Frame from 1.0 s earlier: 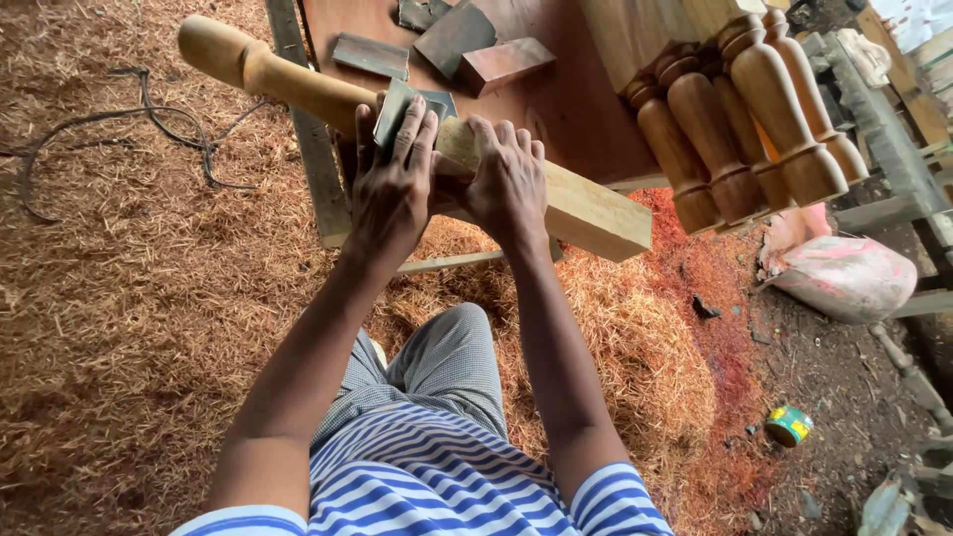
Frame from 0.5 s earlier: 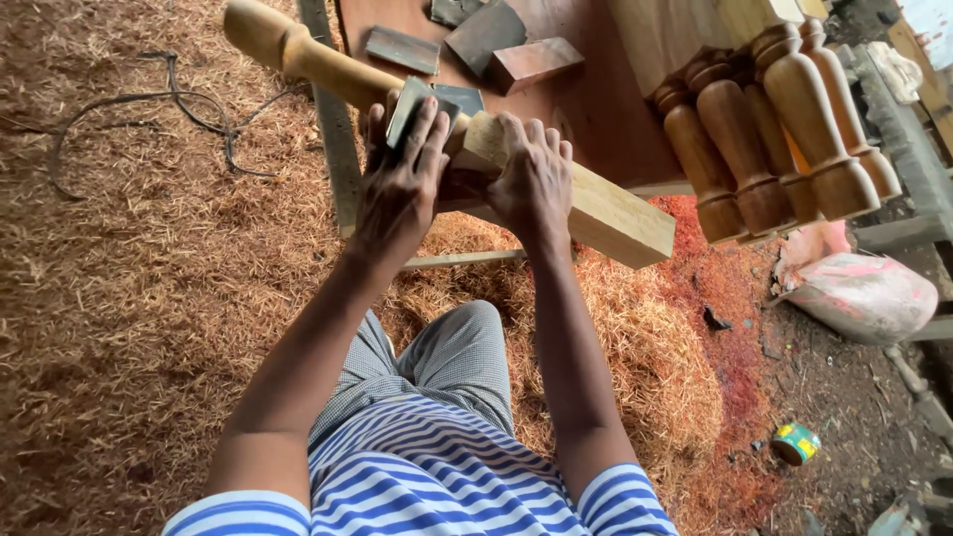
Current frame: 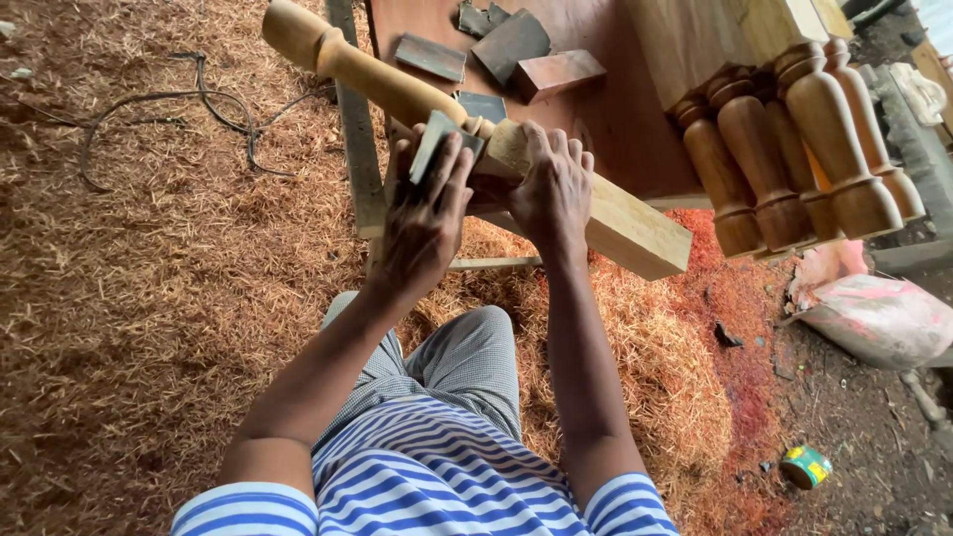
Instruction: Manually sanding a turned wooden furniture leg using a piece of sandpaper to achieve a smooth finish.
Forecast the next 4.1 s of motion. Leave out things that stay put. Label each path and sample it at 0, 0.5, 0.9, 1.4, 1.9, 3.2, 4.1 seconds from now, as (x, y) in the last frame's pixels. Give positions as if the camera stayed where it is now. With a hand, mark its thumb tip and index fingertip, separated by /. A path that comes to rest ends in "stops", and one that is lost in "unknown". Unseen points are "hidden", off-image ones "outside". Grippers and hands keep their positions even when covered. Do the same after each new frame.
folded gray sandpaper piece: (435, 146) (443, 107) (447, 96) (458, 109) (442, 140) hidden (461, 74)
left hand: (468, 191)/(461, 145) (474, 153)/(473, 116) (476, 142)/(473, 102) (483, 147)/(481, 115) (477, 185)/(473, 136) (512, 88)/(512, 44) (452, 135)/(468, 115)
right hand: (521, 172)/(529, 123) (488, 182)/(529, 120) (487, 185)/(529, 128) (503, 178)/(523, 141) (489, 186)/(525, 131) (480, 185)/(530, 131) (479, 183)/(531, 127)

